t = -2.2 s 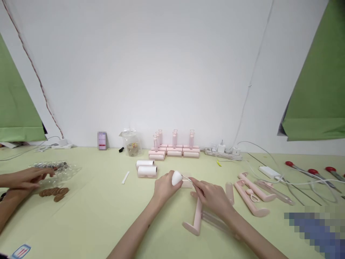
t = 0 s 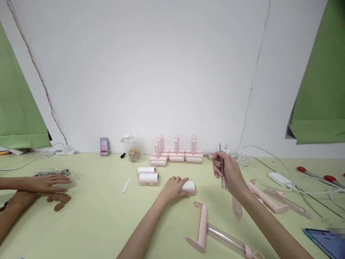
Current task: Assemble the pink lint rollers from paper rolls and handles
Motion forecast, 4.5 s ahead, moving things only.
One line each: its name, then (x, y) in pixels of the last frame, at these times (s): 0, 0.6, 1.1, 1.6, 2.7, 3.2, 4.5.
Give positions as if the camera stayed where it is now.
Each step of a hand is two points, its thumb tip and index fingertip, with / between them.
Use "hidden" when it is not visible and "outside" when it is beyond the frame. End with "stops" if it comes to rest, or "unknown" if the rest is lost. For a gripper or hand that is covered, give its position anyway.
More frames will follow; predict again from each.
white paper roll: (188, 186) (148, 188) stops
pink roller frame: (203, 227) (201, 215) (205, 224) (209, 235) (230, 204) (238, 198) (238, 198)
clear handle tube: (226, 240) (211, 220) (219, 232) (229, 244) (257, 209) (214, 243) (214, 196)
translucent pink roller cover: (189, 193) (148, 194) stops
metal tweezers: (222, 165) hidden hidden hidden (257, 197) hidden hidden
left hand: (191, 199)/(189, 180) (182, 192)/(179, 189) (210, 221)/(212, 210) (220, 236)/(215, 213) (234, 191)/(228, 188) (217, 206)/(226, 224) (220, 188)/(212, 180)
right hand: (218, 153)/(216, 160) (216, 226)/(214, 223) (226, 243)/(212, 227) outside/(221, 239) (241, 193)/(235, 186) (221, 257)/(208, 214) (239, 181)/(236, 177)

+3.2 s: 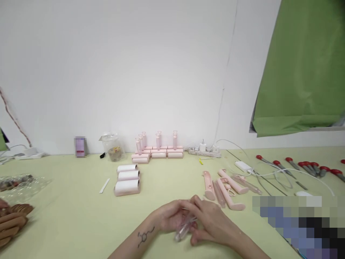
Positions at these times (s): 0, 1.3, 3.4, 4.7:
pink roller frame: (175, 154) (175, 154) (164, 209) (168, 212)
clear handle tube: (184, 229) (191, 187) hidden hidden
left hand: (189, 195)/(196, 210) (195, 179)/(189, 173) (160, 184)/(167, 191) (171, 195)/(166, 195)
right hand: (189, 239)/(181, 204) (210, 171)/(208, 168) unknown

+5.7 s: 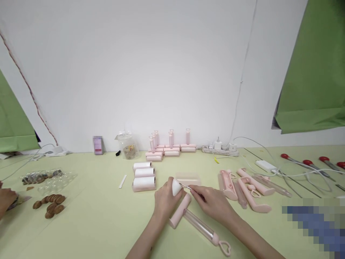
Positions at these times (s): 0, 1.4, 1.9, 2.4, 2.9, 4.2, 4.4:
white paper roll: (176, 188) (186, 173) (182, 168) (188, 165) (194, 171) (138, 191) (138, 191)
clear handle tube: (198, 224) (198, 224) (198, 224) (198, 224) (198, 224) (194, 220) (195, 214)
metal tweezers: (191, 190) (191, 165) (204, 165) (196, 153) hidden hidden hidden
left hand: (181, 189)/(176, 186) (189, 179)/(186, 170) (186, 174)/(183, 164) (193, 168)/(187, 158) (198, 176)/(195, 163) (168, 189)/(166, 184) (187, 188)/(184, 196)
right hand: (194, 190)/(188, 194) (191, 171)/(187, 170) (199, 161)/(197, 164) (192, 156)/(192, 158) unknown

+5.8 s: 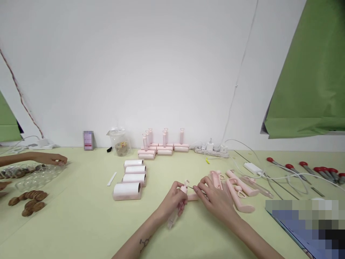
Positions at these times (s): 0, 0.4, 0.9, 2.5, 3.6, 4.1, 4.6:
white paper roll: hidden hidden hidden hidden (177, 174) (158, 182) (171, 190)
pink roller frame: (165, 152) (165, 152) (165, 152) (162, 152) (183, 180) (167, 182) (178, 183)
clear handle tube: (176, 212) (189, 207) (183, 200) hidden hidden (206, 191) (206, 191)
clear handle tube: (165, 140) (165, 140) (165, 140) (163, 140) (207, 185) (181, 176) (196, 189)
metal tweezers: (193, 189) (197, 196) (202, 204) hidden hidden (214, 178) (210, 183)
pink heart-shaped handle cap: (184, 188) (197, 205) (205, 214) hidden hidden hidden hidden
pink heart-shaped handle cap: hidden hidden hidden (164, 130) (231, 189) (197, 172) (213, 188)
left hand: (189, 191)/(186, 190) (201, 211)/(196, 217) (186, 204)/(188, 193) (187, 182)/(186, 175) (166, 175)/(166, 170) (168, 177)/(161, 173) (182, 192)/(172, 181)
right hand: (197, 187)/(197, 191) (196, 196)/(200, 205) (204, 201)/(206, 210) (166, 152)/(167, 149) (198, 185)/(192, 180) (211, 184)/(211, 186) (209, 189)/(209, 185)

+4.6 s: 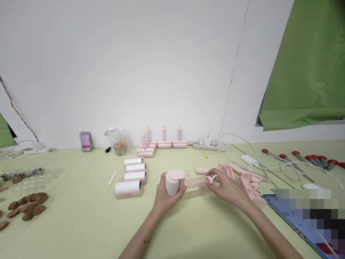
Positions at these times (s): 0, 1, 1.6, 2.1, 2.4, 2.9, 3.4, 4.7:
white paper roll: (172, 185) (161, 179) (163, 179) (180, 186) (178, 185) (184, 190) (185, 191) (173, 180)
pink roller frame: (178, 178) (169, 180) (171, 180) (186, 179) (185, 178) (191, 186) (192, 194) (190, 204)
clear handle tube: (196, 182) (185, 175) (185, 175) hidden hidden hidden hidden (207, 207)
metal tweezers: (209, 176) hidden hidden (193, 187) (197, 187) (195, 183) hidden (192, 179)
left hand: (183, 186)/(173, 176) (171, 175)/(166, 174) (173, 175)/(168, 174) (186, 189)/(181, 182) (185, 187)/(180, 182) (193, 197)/(187, 187) (192, 197)/(189, 188) (177, 183)/(173, 173)
right hand: (208, 182)/(208, 178) (218, 177)/(215, 173) (221, 171)/(229, 178) (197, 186)/(200, 196) (196, 185)/(199, 192) (197, 185)/(198, 188) (199, 186)/(191, 177) (197, 183)/(195, 186)

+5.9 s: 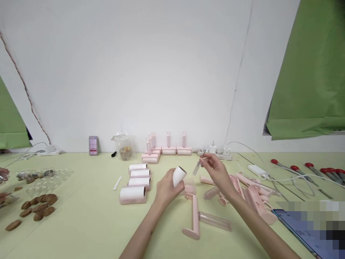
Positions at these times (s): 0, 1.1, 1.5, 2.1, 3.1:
white paper roll: (178, 176) (184, 181) (134, 214) (129, 208) (129, 208)
pink roller frame: (195, 215) (195, 215) (195, 215) (195, 195) (212, 182)
clear handle tube: (215, 221) (215, 221) (215, 221) (203, 207) hidden
translucent pink roller cover: (189, 189) (186, 189) (137, 223) (128, 219) (128, 219)
metal tweezers: (199, 163) (226, 185) (215, 191) hidden hidden
left hand: (181, 182)/(177, 170) (187, 188)/(182, 173) (134, 222)/(140, 202) (195, 187)/(197, 197) (206, 177)/(204, 177)
right hand: (202, 160)/(201, 158) (229, 173)/(225, 175) (210, 191)/(212, 195) (200, 205)/(198, 202) (217, 180)/(215, 180)

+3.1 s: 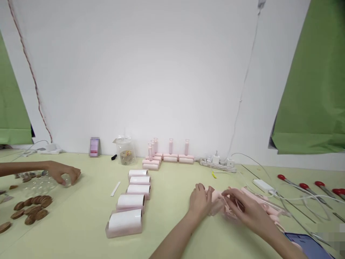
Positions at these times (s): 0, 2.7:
pink lint roller: (170, 155) (170, 174)
left hand: (210, 189)/(206, 189) (175, 178)/(167, 171)
right hand: (221, 193)/(219, 193) (177, 147)/(179, 150)

